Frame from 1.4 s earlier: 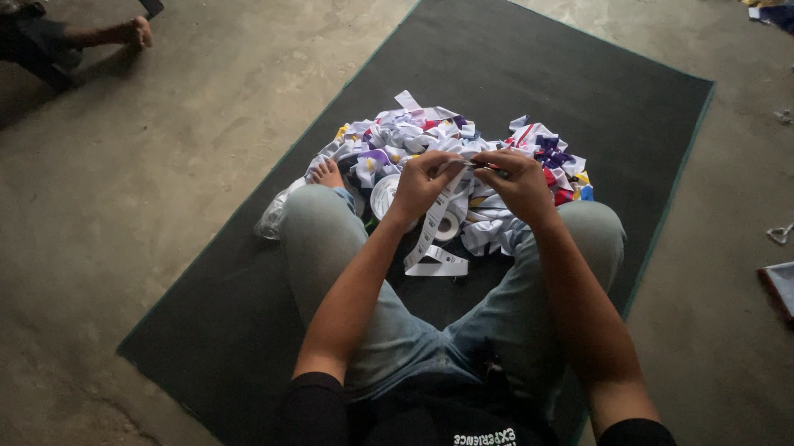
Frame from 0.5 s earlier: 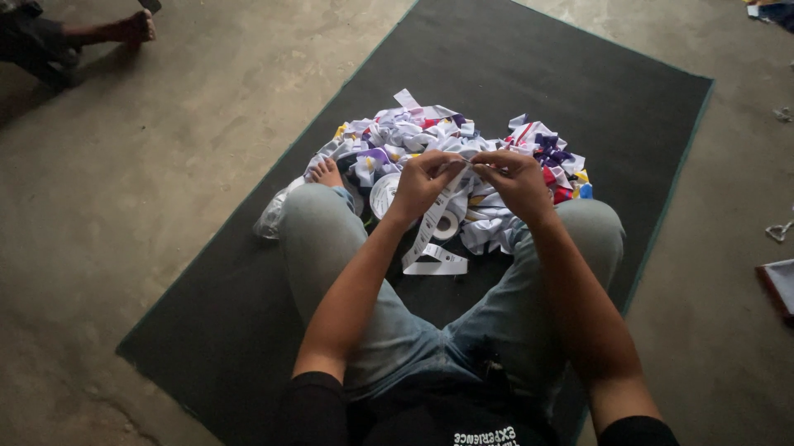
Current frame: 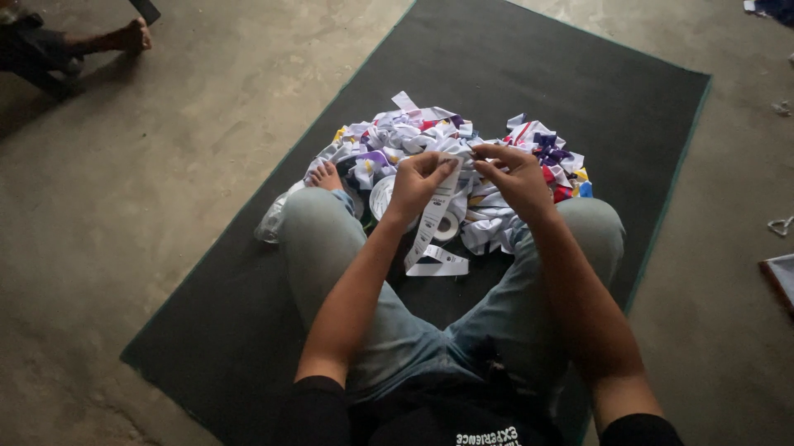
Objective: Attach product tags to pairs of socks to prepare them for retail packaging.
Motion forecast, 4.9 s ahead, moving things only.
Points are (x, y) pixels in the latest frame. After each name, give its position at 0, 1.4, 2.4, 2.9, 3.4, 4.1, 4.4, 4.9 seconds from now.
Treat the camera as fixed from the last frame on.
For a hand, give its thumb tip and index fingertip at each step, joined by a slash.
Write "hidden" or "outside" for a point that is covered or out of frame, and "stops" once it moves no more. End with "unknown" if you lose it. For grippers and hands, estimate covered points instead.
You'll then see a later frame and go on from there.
long white printed label strip: (427, 229) (424, 236) (441, 241) (440, 242) (445, 238) (447, 236) (430, 225) (444, 225)
small black thread snips: (486, 161) hidden hidden hidden hidden hidden (460, 222) (478, 190)
left hand: (461, 162)/(463, 164) (441, 154)/(443, 148) (447, 171)/(416, 136) (465, 171)/(447, 168) (449, 173)/(450, 140) (448, 175)/(447, 142) (435, 175)/(435, 125) (453, 201)/(456, 137)
right hand: (471, 166)/(470, 149) (441, 235)/(428, 224) (447, 236)/(435, 227) (454, 224)/(446, 209) (456, 240)/(444, 229) (461, 236)/(451, 231) (462, 232)/(454, 220) (477, 199)/(471, 183)

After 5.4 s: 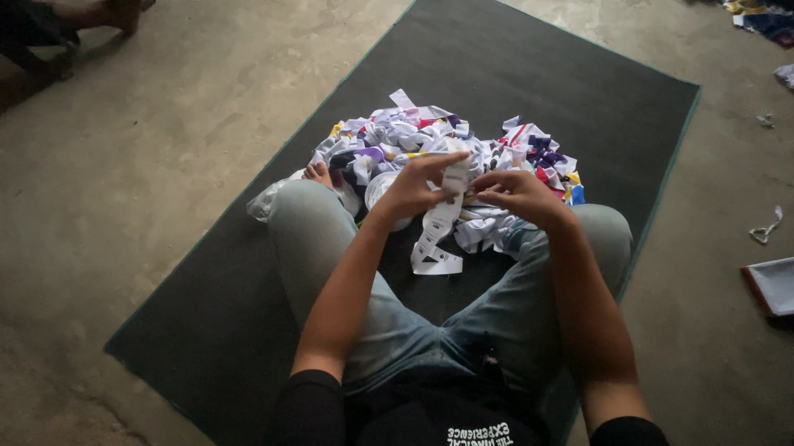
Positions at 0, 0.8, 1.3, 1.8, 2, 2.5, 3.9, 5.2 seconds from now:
long white printed label strip: (435, 224) (435, 228) (436, 228) (436, 229) (437, 229) (435, 229) (438, 228) (451, 234)
left hand: (459, 197)/(469, 150) (461, 197)/(476, 168) (460, 198)/(477, 170) (461, 197)/(477, 171) (460, 196)/(476, 170) (461, 198)/(476, 171) (459, 196)/(472, 161) (472, 205)/(482, 169)

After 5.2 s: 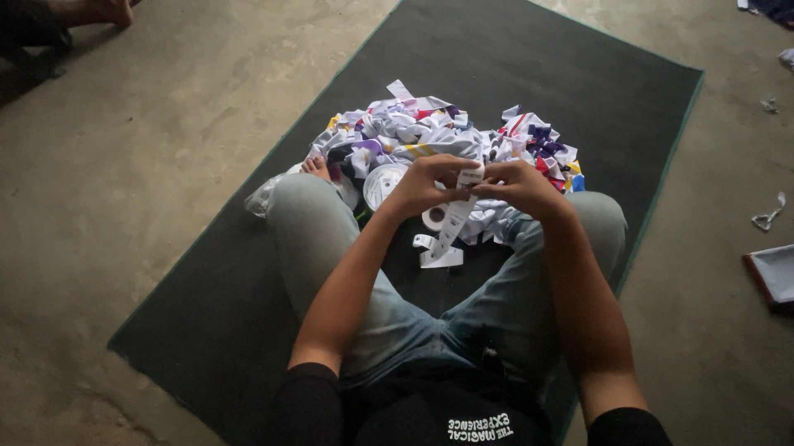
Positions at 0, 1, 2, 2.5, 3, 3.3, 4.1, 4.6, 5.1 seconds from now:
small black thread snips: hidden hidden hidden hidden hidden (493, 168) (501, 161) (504, 161) (503, 195)
short white label piece: hidden hidden hidden hidden hidden hidden (456, 155) (408, 159) (383, 194)
left hand: (471, 197)/(480, 160) (471, 198)/(483, 169) (473, 197)/(486, 169) (472, 198)/(485, 174) (473, 198)/(485, 173) (470, 192)/(480, 157) (459, 173)/(463, 147) (410, 166)/(404, 149) (390, 190)/(368, 187)
right hand: (473, 192)/(472, 188) (477, 188)/(485, 174) (470, 189)/(470, 168) (471, 190)/(471, 167) (474, 183)/(472, 165) (480, 180)/(485, 177) (474, 171)/(476, 170) (479, 170)/(484, 168) (474, 205)/(478, 203)

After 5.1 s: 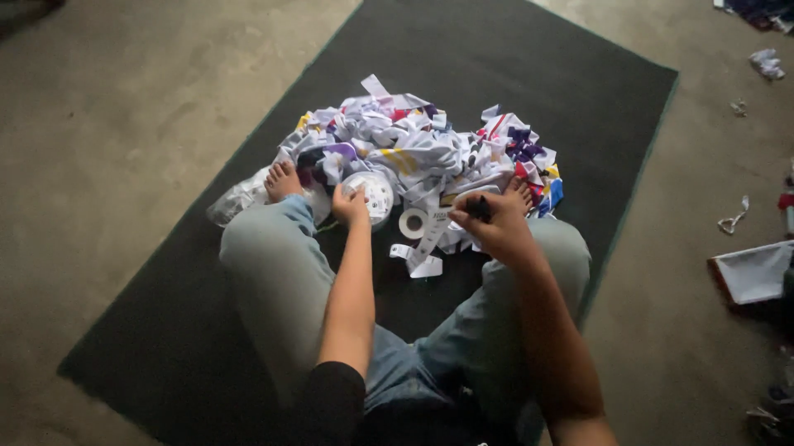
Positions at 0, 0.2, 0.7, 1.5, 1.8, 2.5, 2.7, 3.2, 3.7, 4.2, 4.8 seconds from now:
long white printed label strip: (426, 248) (410, 240) (406, 219) (415, 222) (414, 222) (420, 224) (422, 225) (435, 239) (450, 236) (454, 234) (462, 213)
small black thread snips: (479, 208) (472, 209) (460, 205) (459, 219) (459, 227) (466, 226) (470, 220) (491, 196) (501, 174) (523, 167) (546, 157)
short white label piece: (356, 190) (352, 192) (356, 177) (362, 163) (362, 168) (367, 169) (366, 170) (379, 181) stops
left hand: (363, 186)/(340, 182) (365, 198)/(337, 198) (381, 212)/(367, 205) (376, 202)/(360, 176) (370, 203)/(372, 182) (367, 205)/(373, 183) (366, 206)/(369, 177) (347, 158)/(346, 157) (433, 203)/(429, 163) (480, 197)/(474, 194) (475, 206)/(478, 151)
right hand: (448, 218)/(452, 215) (441, 218)/(441, 216) (436, 210)/(430, 208) (435, 224)/(430, 224) (437, 236)/(431, 230) (444, 235)/(438, 229) (448, 223)/(442, 223) (466, 207)/(465, 200) (472, 186)/(475, 180) (491, 172)/(494, 170) (516, 155)/(518, 156)

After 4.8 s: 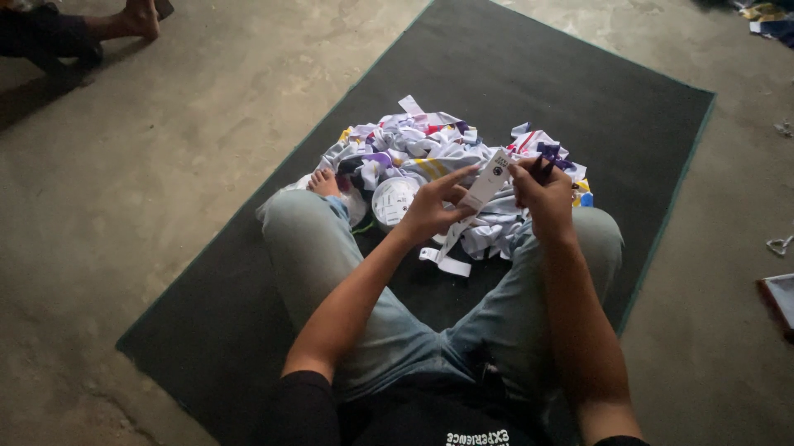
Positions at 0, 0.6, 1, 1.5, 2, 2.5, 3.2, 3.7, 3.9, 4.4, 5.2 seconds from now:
long white printed label strip: (464, 221) (457, 218) (454, 214) (442, 210) (443, 206) (449, 212) (449, 221) (443, 226) stops
small black thread snips: (541, 168) (520, 174) (501, 185) (494, 187) (494, 189) (494, 185) (493, 187) (483, 197) hidden hidden hidden
left hand: (476, 214)/(478, 163) (469, 204)/(476, 171) (458, 196)/(461, 153) (449, 196)/(456, 147) (450, 199)/(453, 141) (447, 186)/(442, 147) (457, 202)/(460, 165) (455, 204)/(464, 166) (456, 208)/(467, 172) (461, 213)/(474, 179) (461, 213)/(473, 180)
right hand: (513, 166)/(516, 168) (503, 184)/(508, 175) (495, 196)/(489, 184) (490, 194)/(484, 188) (486, 196)/(481, 191) (493, 194)/(484, 194) (493, 185)/(482, 191) (488, 198)/(475, 191) (482, 202)/(470, 194) stops

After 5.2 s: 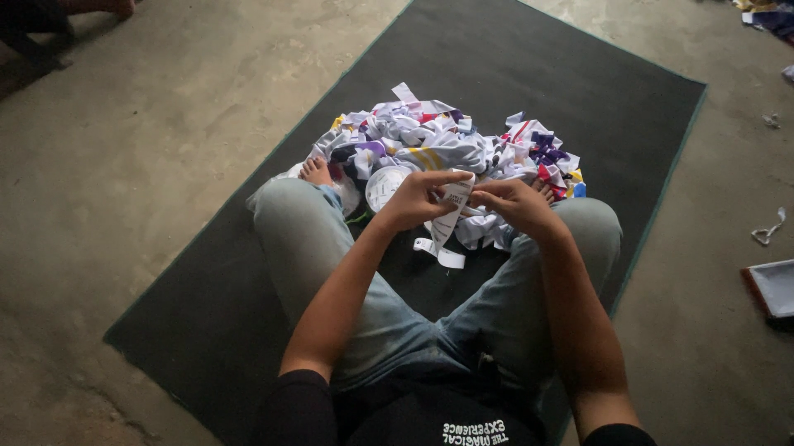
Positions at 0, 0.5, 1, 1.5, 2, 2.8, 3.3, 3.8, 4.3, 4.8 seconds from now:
left hand: (458, 206)/(471, 172) (457, 205)/(472, 169) (458, 207)/(472, 172) (458, 206)/(472, 170) (459, 207)/(473, 173) (461, 204)/(474, 171) (461, 207)/(475, 171) (449, 182)/(451, 143) (449, 169)/(437, 129) (426, 145)/(432, 139)
right hand: (477, 198)/(466, 189) (477, 199)/(466, 190) (476, 196)/(467, 191) (474, 196)/(466, 192) (467, 192)/(463, 196) (461, 194)/(456, 196) (457, 194)/(456, 195) (467, 188)/(460, 188) (467, 194)/(453, 195) (462, 184)/(453, 198)

